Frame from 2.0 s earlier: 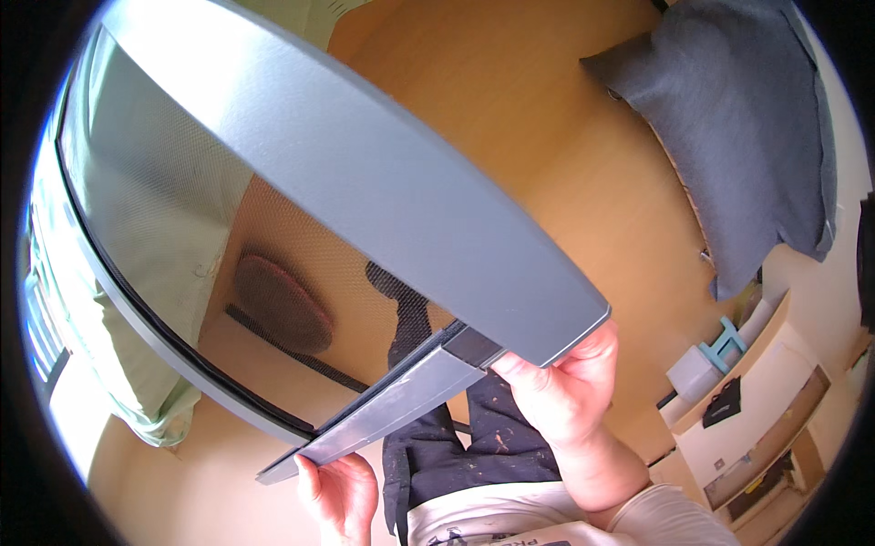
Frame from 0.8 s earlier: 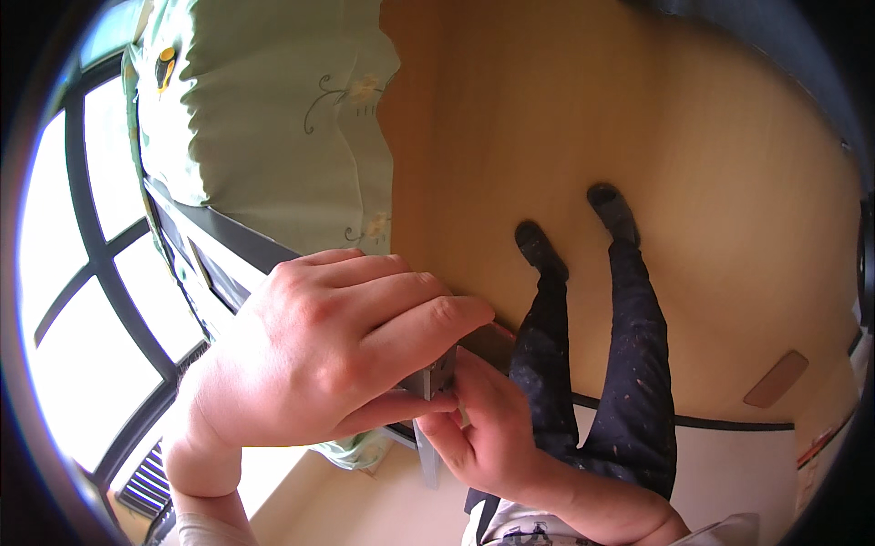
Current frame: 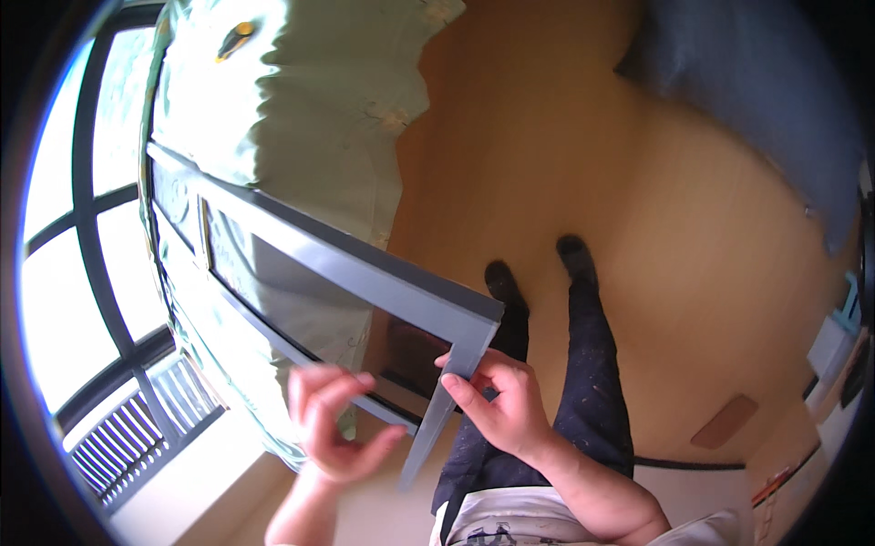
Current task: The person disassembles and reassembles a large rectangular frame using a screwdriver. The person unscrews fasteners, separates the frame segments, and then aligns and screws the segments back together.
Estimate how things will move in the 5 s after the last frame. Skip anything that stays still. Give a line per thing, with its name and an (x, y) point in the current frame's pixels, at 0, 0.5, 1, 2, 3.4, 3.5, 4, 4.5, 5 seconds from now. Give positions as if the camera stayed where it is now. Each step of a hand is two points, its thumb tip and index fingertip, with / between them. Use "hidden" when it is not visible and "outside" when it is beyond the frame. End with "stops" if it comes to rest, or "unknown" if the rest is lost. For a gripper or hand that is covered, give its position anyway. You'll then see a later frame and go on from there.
gray rectangular screen frame: (273, 273) (244, 217) stops
yellow and black screwdriver: (238, 38) (238, 38) (238, 39) (183, 143) outside outside outside (308, 534) (311, 517)
left hand: (411, 423)/(362, 383) (403, 506)/(385, 494) (270, 401)/(268, 400) (270, 390)/(269, 393) (262, 365)/(263, 362) (253, 389)/(256, 383) (257, 502)/(258, 495) (234, 334)/(237, 327) (262, 352)/(244, 349)
right hand: (449, 382)/(446, 366) (698, 162)/(684, 165) (256, 24)/(239, 13) (202, 122)/(208, 108) outside outside/(468, 543) outside (335, 545)/(311, 530) (331, 526)/(313, 505)

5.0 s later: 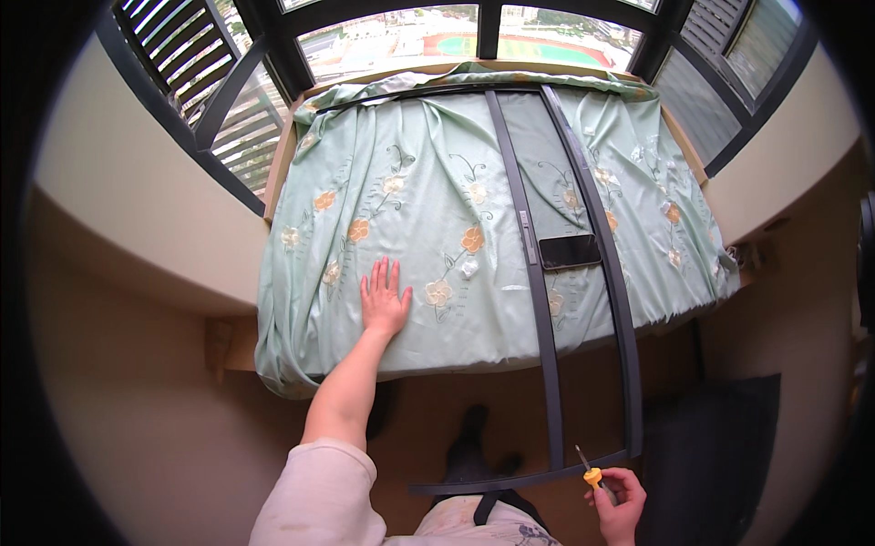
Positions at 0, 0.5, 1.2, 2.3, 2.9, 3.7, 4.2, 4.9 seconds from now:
yellow and black screwdriver: (595, 480) (540, 464) (459, 439) (491, 467) outside outside (608, 522) (593, 488)
small metal screw: hidden hidden hidden hidden outside outside (603, 497) (604, 463)
left hand: (409, 289)/(394, 261) (375, 262)/(375, 237) (345, 183)/(349, 169) (435, 352)/(439, 346) outside outside (601, 492)/(603, 492) (600, 462)/(608, 464)
right hand: (595, 488)/(604, 474) (543, 468)/(544, 456) (464, 455)/(470, 444) (490, 482)/(497, 467) outside outside (602, 532)/(614, 520) (589, 498)/(601, 487)

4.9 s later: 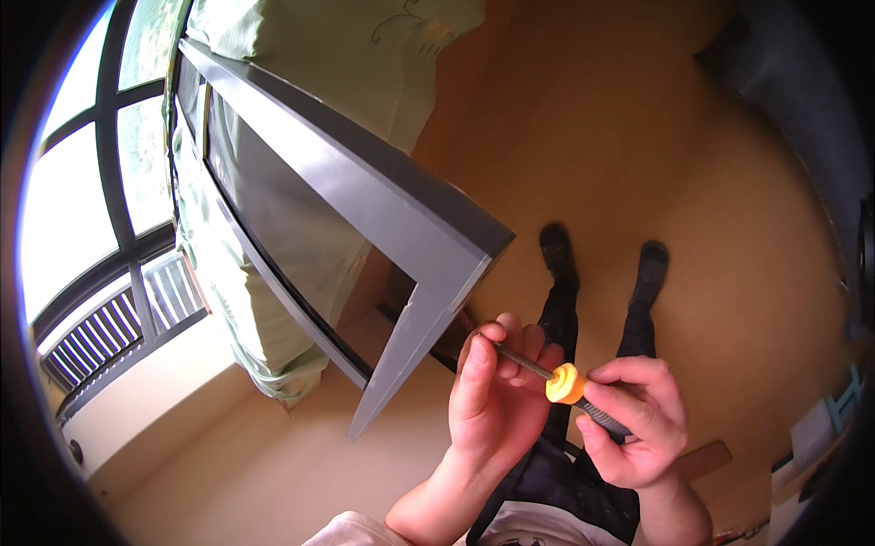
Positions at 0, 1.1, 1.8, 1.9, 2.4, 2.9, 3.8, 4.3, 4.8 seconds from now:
yellow and black screwdriver: (571, 389) (570, 377) (564, 383) (564, 383) (587, 388) (596, 395) (598, 404) (575, 393) (569, 381)
small metal screw: (483, 337) (467, 319) (470, 317) (469, 317) hidden hidden (509, 337) (476, 328) (465, 316)
left hand: (469, 337)/(498, 336) (455, 332)/(482, 310) (456, 328)/(482, 310) (456, 329)/(481, 310) (452, 326)/(471, 323) (506, 329)/(525, 358) (483, 334)/(513, 319) (458, 334)/(484, 318) (450, 328)/(478, 309)
right hand: (582, 416)/(587, 387) (580, 403)/(579, 382) (576, 426)/(584, 384) (576, 427)/(584, 387) (595, 430)/(608, 387) (605, 434)/(617, 392) (605, 442)/(615, 409) (587, 427)/(591, 405) (580, 408)/(576, 390)

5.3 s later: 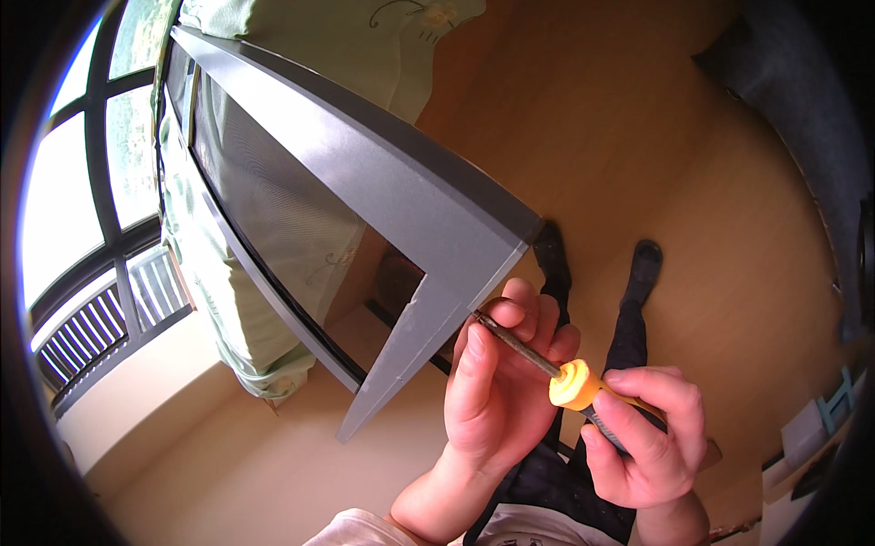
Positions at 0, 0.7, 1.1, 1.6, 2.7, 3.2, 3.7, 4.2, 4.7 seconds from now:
yellow and black screwdriver: (577, 389) (592, 396) (594, 394) (592, 395) (594, 395) (604, 390) (598, 392) (595, 397) (589, 403)
small metal screw: (476, 313) (476, 312) (478, 312) (482, 312) (496, 311) hidden hidden hidden hidden
left hand: (457, 328)/(504, 311) (481, 339)/(525, 332) (485, 352)/(517, 328) (485, 347)/(521, 329) (517, 351)/(525, 319) (509, 348)/(553, 323) (507, 351)/(549, 327) (514, 350)/(548, 335) (508, 348)/(550, 335)
right hand: (588, 432)/(600, 397) (586, 473)/(642, 391) (586, 461)/(656, 375) (618, 445)/(630, 385) (630, 451)/(613, 371) (608, 449)/(658, 361) (606, 447)/(636, 382) (598, 460)/(624, 384) (597, 463)/(611, 382)

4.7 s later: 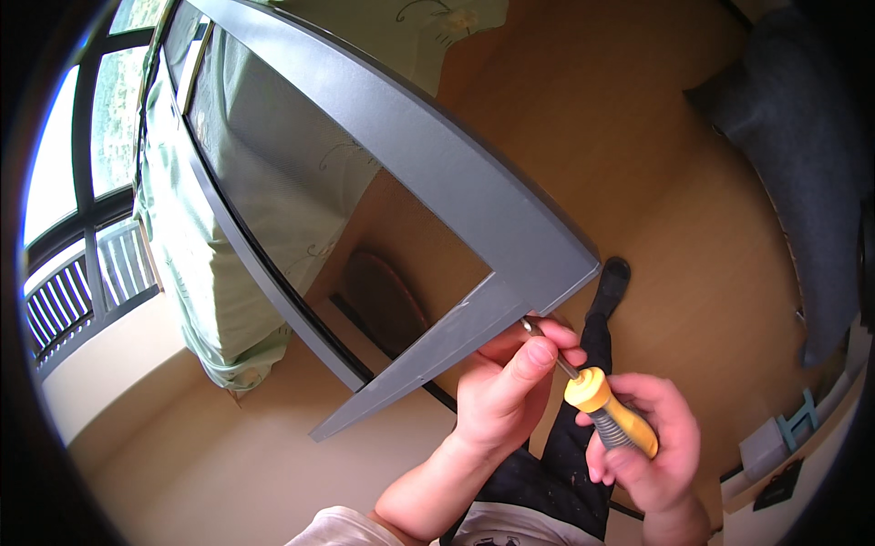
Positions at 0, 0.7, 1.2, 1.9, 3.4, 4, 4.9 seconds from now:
gray rectangular screen frame: (308, 202) (305, 184) (315, 191) (273, 145) (223, 63) (217, 74) (220, 77)
yellow and black screwdriver: (596, 399) (588, 389) (593, 398) (655, 420) outside stops
left hand: (538, 349)/(568, 339) (453, 367)/(513, 311) (460, 312)/(512, 290) (449, 420)/(493, 420) (293, 186)/(307, 198) (273, 193)/(295, 217) (274, 238)/(291, 260)
right hand: (602, 451)/(608, 382) (582, 422)/(611, 368) (583, 433)/(603, 372) (640, 461)/(637, 418) (344, 5)/(383, 3) (318, 53)/(353, 55) outside

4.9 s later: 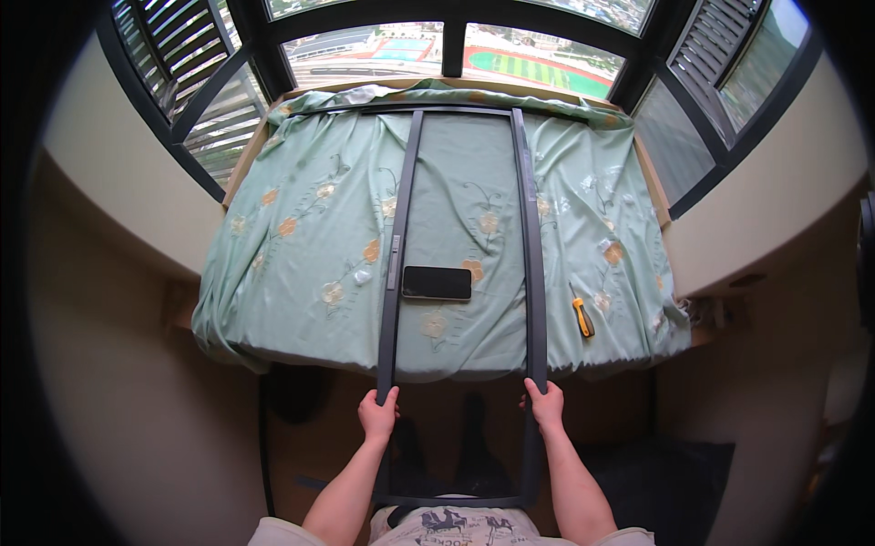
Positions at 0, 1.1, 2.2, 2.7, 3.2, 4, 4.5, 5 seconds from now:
gray rectangular screen frame: (462, 300) (464, 296) (471, 289) (472, 281) (448, 201) (397, 151) (356, 154) (275, 175)
black smartphone: (437, 283) (559, 267) (610, 297) stops
left hand: (395, 388)/(390, 402) (400, 394)/(393, 403) (418, 369)/(414, 379) (418, 384)/(412, 395) (377, 377)/(372, 388) (358, 386)/(343, 389) (346, 401)/(321, 398) (317, 475)/(269, 457)
right hand: (527, 380)/(529, 389) (554, 292)/(575, 269) (523, 310)/(541, 301) (529, 310)/(546, 304) (535, 267)/(557, 258) (390, 260)/(448, 240) (351, 273)/(387, 256) (298, 179)/(302, 160)

